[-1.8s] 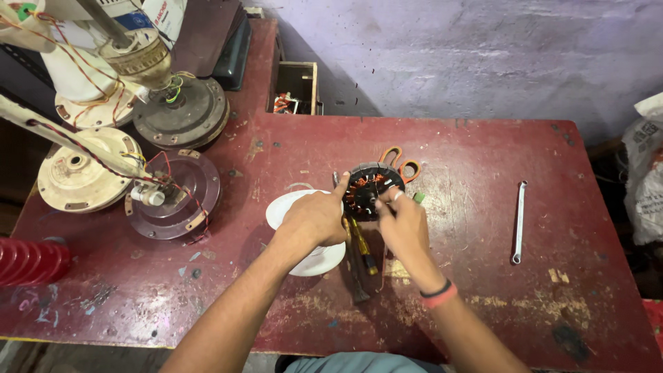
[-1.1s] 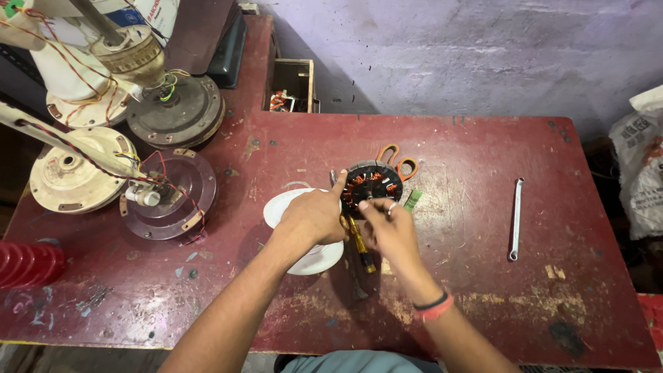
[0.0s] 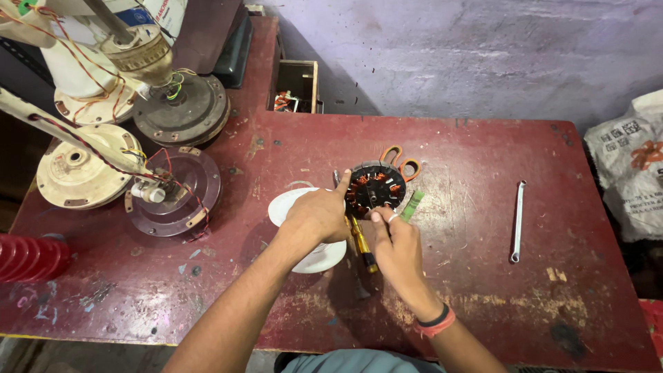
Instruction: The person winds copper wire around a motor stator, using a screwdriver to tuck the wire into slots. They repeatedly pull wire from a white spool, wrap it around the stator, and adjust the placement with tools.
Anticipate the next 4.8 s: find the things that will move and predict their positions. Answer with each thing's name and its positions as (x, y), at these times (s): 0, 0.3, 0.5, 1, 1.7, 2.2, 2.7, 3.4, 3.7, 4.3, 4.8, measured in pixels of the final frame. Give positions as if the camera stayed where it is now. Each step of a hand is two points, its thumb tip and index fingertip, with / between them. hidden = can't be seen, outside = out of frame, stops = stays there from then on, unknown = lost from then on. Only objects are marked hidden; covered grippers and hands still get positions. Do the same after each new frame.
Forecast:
white plastic wire spool: (306, 229) (305, 230) (305, 230) (305, 231) (306, 230) (307, 231) (305, 229) (336, 256) (331, 255) (322, 208) (276, 176)
thin copper wire strand: hidden hidden hidden hidden hidden hidden hidden hidden hidden (363, 177) (326, 211)
left hand: (337, 228)/(343, 169) (337, 228)/(342, 169) (336, 228)/(341, 169) (336, 230)/(341, 169) (341, 230)/(342, 169) (333, 231)/(342, 171) (337, 232)/(338, 170) (321, 268)/(357, 184) (317, 268)/(352, 186) (312, 213)/(312, 144) (280, 179)/(225, 132)
right hand: (377, 214)/(371, 214) (361, 189)/(352, 191) (360, 207)/(351, 207) (359, 210)/(360, 208) (373, 221)/(369, 221) (381, 225)/(390, 244) (379, 219)/(376, 221) (376, 243)/(360, 210) (373, 210)/(369, 207) (372, 182)/(363, 178) (331, 217)/(330, 207)

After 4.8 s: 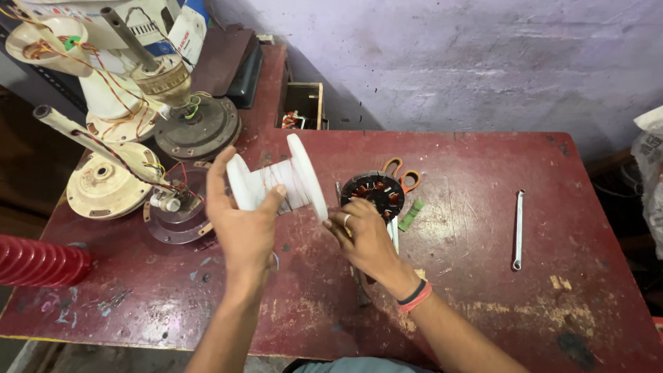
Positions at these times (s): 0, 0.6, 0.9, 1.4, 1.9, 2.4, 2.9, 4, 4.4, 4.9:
white plastic wire spool: (279, 185) (277, 177) (294, 186) (290, 268) (301, 249) (314, 242) (310, 245) stops
thin copper wire strand: (326, 222) (380, 168) (379, 159) (363, 172) (363, 182) (375, 186) (369, 185) (387, 205) (376, 224) (375, 237)
left hand: (282, 188)/(234, 145) (257, 184)/(215, 155) (271, 196)/(241, 152) (295, 274)/(326, 212) (311, 253)/(330, 185) (329, 244)/(351, 184) (327, 239)/(353, 183) (329, 239)/(350, 182) stops
right hand: (331, 227)/(330, 217) (389, 173)/(385, 167) (386, 157)/(382, 156) (366, 166)/(365, 166) (364, 178)/(363, 179) (379, 182)/(377, 180) (372, 180)/(371, 181) (389, 206)/(394, 202) (379, 228)/(376, 232) (378, 235)/(389, 247)

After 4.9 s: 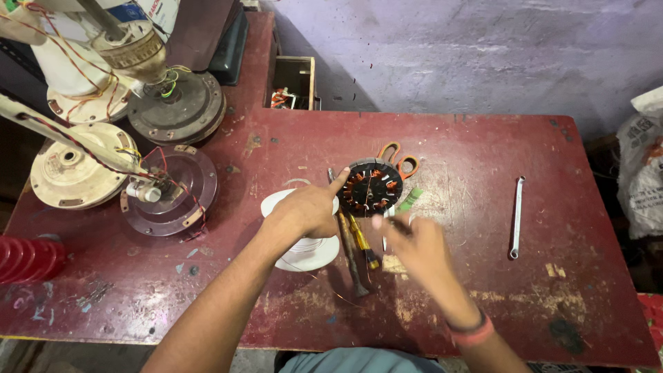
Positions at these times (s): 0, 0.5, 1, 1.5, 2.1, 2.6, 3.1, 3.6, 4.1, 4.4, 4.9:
thin copper wire strand: (374, 223) (364, 250) (358, 209) (375, 154) (352, 188) (368, 213) (366, 225) (377, 255) (372, 204) (366, 286) hidden
left hand: (324, 226)/(346, 164) (324, 222)/(344, 164) (318, 223)/(344, 166) (320, 225)/(344, 165) (322, 224)/(343, 166) (326, 224)/(345, 165) (323, 224)/(344, 165) (325, 225)/(344, 165) (323, 223)/(345, 165) (320, 225)/(344, 166) (298, 222)/(317, 164)
right hand: (378, 221)/(388, 233) (372, 248)/(369, 248) (363, 210)/(363, 213) (378, 151)/(375, 156) (356, 188)/(355, 185) (374, 211)/(371, 213) (370, 224)/(368, 231) (385, 245)/(378, 255) (375, 202)/(370, 206) (367, 284)/(364, 288) (348, 297)/(357, 264)

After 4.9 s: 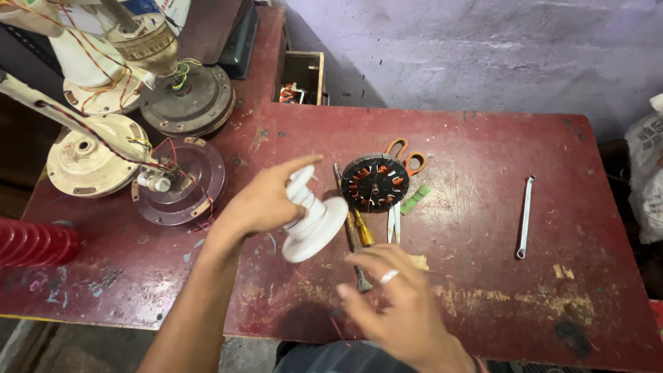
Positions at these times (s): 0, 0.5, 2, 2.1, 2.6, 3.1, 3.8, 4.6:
white plastic wire spool: (309, 213) (317, 169) (312, 247) (311, 257) (293, 233) (299, 212) stops
left hand: (299, 214)/(319, 157) (318, 171)/(298, 105) (320, 251)/(340, 190) (309, 266)/(334, 208) (310, 231)/(333, 180) (321, 210)/(339, 156) (329, 212)/(339, 179) (326, 211)/(351, 155)
right hand: (345, 288)/(355, 255) (309, 322)/(308, 318) (341, 215)/(346, 207) (356, 220)/(360, 215) (385, 162)/(389, 156) (385, 148)/(386, 140) (354, 136)/(353, 133) (370, 160)/(374, 155)

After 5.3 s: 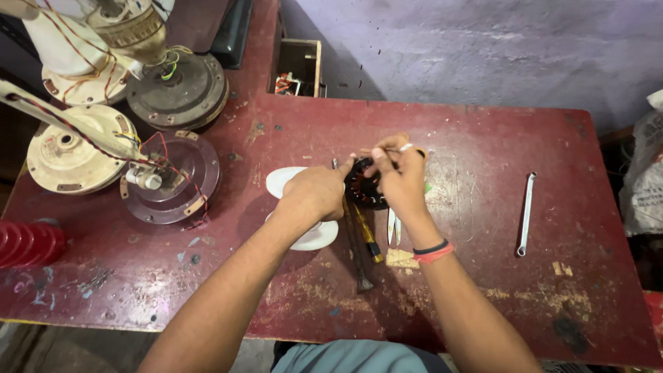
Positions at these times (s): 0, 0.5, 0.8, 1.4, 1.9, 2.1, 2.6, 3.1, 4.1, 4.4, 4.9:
thin copper wire strand: hidden (370, 159) (365, 213) (390, 183) (379, 224) (371, 265) (385, 181) (380, 135) (353, 244) (355, 285) (357, 227)
right hand: (375, 151)/(376, 150) (393, 145)/(393, 146) (367, 214)/(371, 213) (392, 181)/(396, 178) (387, 226)/(384, 228) (378, 256)/(374, 256) (388, 176)/(382, 182) (385, 131)/(390, 142) (358, 244)/(356, 249) (358, 277)/(353, 290) (357, 226)/(354, 231)

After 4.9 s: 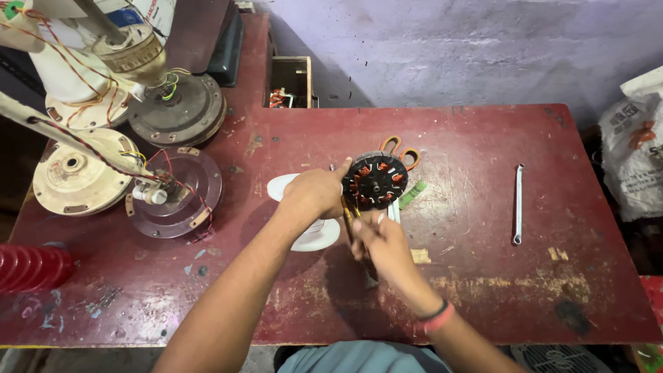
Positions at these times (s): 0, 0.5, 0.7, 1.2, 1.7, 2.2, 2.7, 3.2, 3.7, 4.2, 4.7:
white plastic wire spool: (305, 211) (300, 214) (297, 219) (296, 232) (299, 234) (285, 228) (289, 217) (293, 221) (293, 220) (294, 219) (294, 227)
thin copper wire strand: (356, 225) hidden hidden hidden hidden (378, 152) (380, 140) (354, 135) (345, 167) (355, 219) hidden
left hand: (328, 206)/(349, 157) (326, 210)/(340, 162) (317, 226)/(326, 168) (320, 262)/(329, 204) (321, 257)/(330, 205) (302, 240)/(307, 186) (309, 243)/(321, 186) (314, 244)/(324, 192) (314, 244)/(322, 191) (314, 245)/(324, 191) (300, 234)/(293, 174)
right hand: (356, 224)/(354, 229) (367, 248)/(371, 246) (406, 204)/(410, 192) (365, 194)/(352, 176) (343, 167)/(346, 162) (375, 144)/(376, 144) (380, 134)/(382, 133) (354, 129)/(356, 128) (346, 166)/(346, 161) (358, 225)/(363, 218) (393, 281)/(381, 258)

